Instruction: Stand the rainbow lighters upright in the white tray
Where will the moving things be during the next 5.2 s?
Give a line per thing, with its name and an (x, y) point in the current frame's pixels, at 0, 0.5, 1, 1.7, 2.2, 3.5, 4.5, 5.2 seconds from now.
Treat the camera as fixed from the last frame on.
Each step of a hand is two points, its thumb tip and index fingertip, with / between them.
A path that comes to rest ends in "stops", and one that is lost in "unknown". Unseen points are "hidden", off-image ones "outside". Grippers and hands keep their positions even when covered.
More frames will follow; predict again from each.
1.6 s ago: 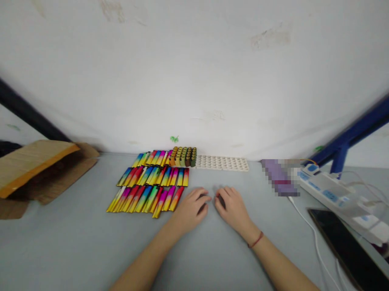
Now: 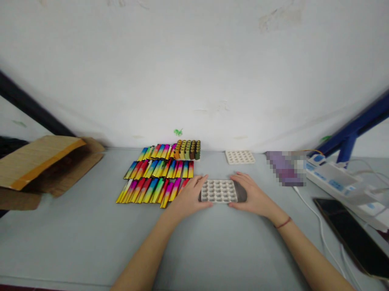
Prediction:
red and gold rainbow lighter: (183, 188) (184, 186) (193, 181) (191, 172) (189, 181) (214, 172) (234, 177) (235, 177)
left hand: (211, 205)/(210, 177) (185, 185)/(178, 186) (200, 185)/(195, 183) (192, 165)/(194, 174) (189, 170)/(192, 185) (217, 171)/(217, 169) (236, 180)/(237, 176) (180, 182)/(173, 186)

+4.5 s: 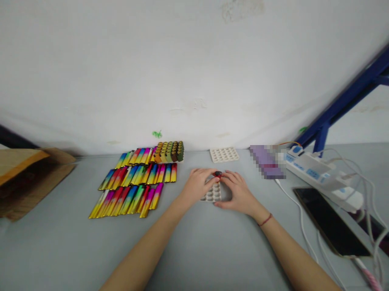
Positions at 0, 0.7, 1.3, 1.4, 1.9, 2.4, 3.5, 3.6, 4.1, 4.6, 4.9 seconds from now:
white plastic tray: (206, 189) (204, 188) (205, 188) (205, 188) (206, 188) (206, 188) (193, 189) (192, 187) (191, 185) (194, 187) (194, 187)
red and gold rainbow lighter: (217, 177) (199, 173) stops
magenta and gold rainbow lighter: (156, 196) (156, 196) (174, 184) (176, 183) (177, 189) (174, 187) (156, 181) (159, 180) (164, 184) (192, 178) (198, 177)
left hand: (219, 179)/(221, 175) (162, 188)/(156, 192) (180, 176)/(179, 178) (183, 175)/(180, 179) (178, 171)/(182, 190) (175, 178)/(178, 192) (159, 170)/(160, 185) (162, 168)/(164, 186) (166, 173)/(171, 176) (196, 181)/(199, 177) (201, 180)/(203, 176)
right hand: (215, 204)/(215, 179) (216, 201)/(217, 179) (216, 201)/(217, 179) (216, 201)/(217, 179) (217, 201)/(217, 178) (217, 201)/(218, 179) (204, 200)/(203, 178) stops

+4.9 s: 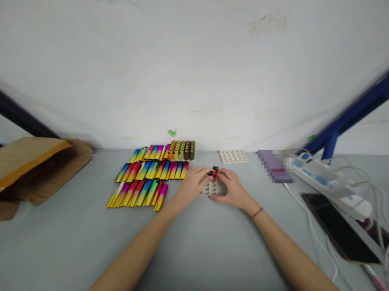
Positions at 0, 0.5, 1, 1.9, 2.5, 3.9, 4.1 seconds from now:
magenta and gold rainbow lighter: (211, 175) (216, 175) (216, 175) (219, 174) stops
red and gold rainbow lighter: (184, 170) (184, 170) (184, 170) (187, 172) (174, 178) (177, 180) (177, 180)
left hand: (213, 178)/(216, 174) (217, 178)/(215, 175) (214, 181)/(210, 178) (185, 176)/(188, 167) (165, 159)/(178, 177) (174, 167)/(179, 185) (174, 166)/(180, 185)

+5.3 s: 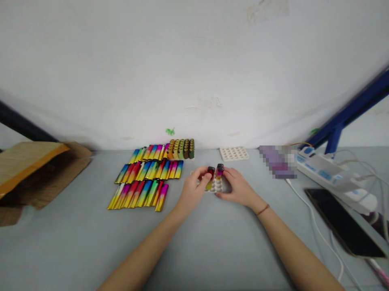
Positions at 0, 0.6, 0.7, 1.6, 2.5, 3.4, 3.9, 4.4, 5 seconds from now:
red and gold rainbow lighter: (210, 177) (216, 176) (217, 176) (220, 174) stops
magenta and gold rainbow lighter: (162, 197) (162, 197) (162, 197) (162, 199) (188, 179) (178, 178) stops
left hand: (210, 173)/(210, 172) (216, 178)/(218, 175) (217, 178)/(219, 175) (168, 182)/(163, 186) (195, 172)/(191, 171) (175, 162)/(181, 184) (175, 168)/(181, 185) (178, 165)/(184, 186) (179, 168)/(182, 185)

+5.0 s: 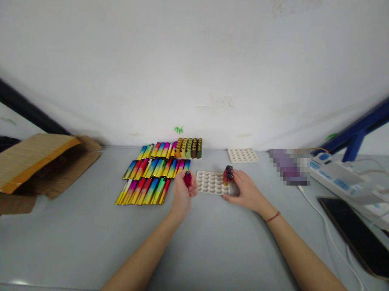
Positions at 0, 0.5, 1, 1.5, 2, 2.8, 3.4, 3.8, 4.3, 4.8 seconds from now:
magenta and gold rainbow lighter: (188, 180) (213, 177) (227, 185) (227, 182) (230, 180) stops
blue and gold rainbow lighter: (187, 164) (187, 164) (187, 164) (187, 164) (187, 164) (189, 165) (194, 169) (201, 164) (196, 174) (194, 178)
left hand: (187, 168)/(190, 185) (214, 179)/(215, 175) (227, 188)/(232, 183) (225, 185)/(228, 179) (184, 168)/(185, 168) (190, 173)/(188, 170) (193, 172)/(191, 168) (206, 165)/(206, 159) (193, 160)/(199, 177) (192, 166)/(195, 183)

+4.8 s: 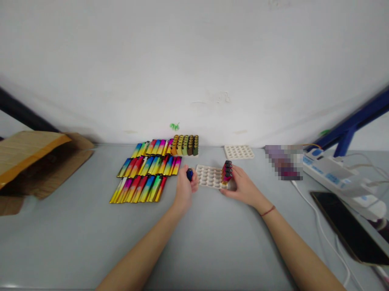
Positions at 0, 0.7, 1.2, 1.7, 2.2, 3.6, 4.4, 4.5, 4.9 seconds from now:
blue and gold rainbow lighter: (190, 175) (188, 173) (198, 169) (219, 180) (227, 182) stops
magenta and gold rainbow lighter: (176, 166) (176, 166) (176, 166) (176, 166) (176, 166) (186, 171) (180, 170) stops
left hand: (188, 163)/(191, 180) (186, 162)/(191, 177) (203, 168)/(200, 166) (222, 184)/(223, 178) (227, 186)/(228, 177) (181, 158)/(190, 167) (177, 160)/(183, 171) (175, 160)/(183, 171) (177, 164)/(182, 172)

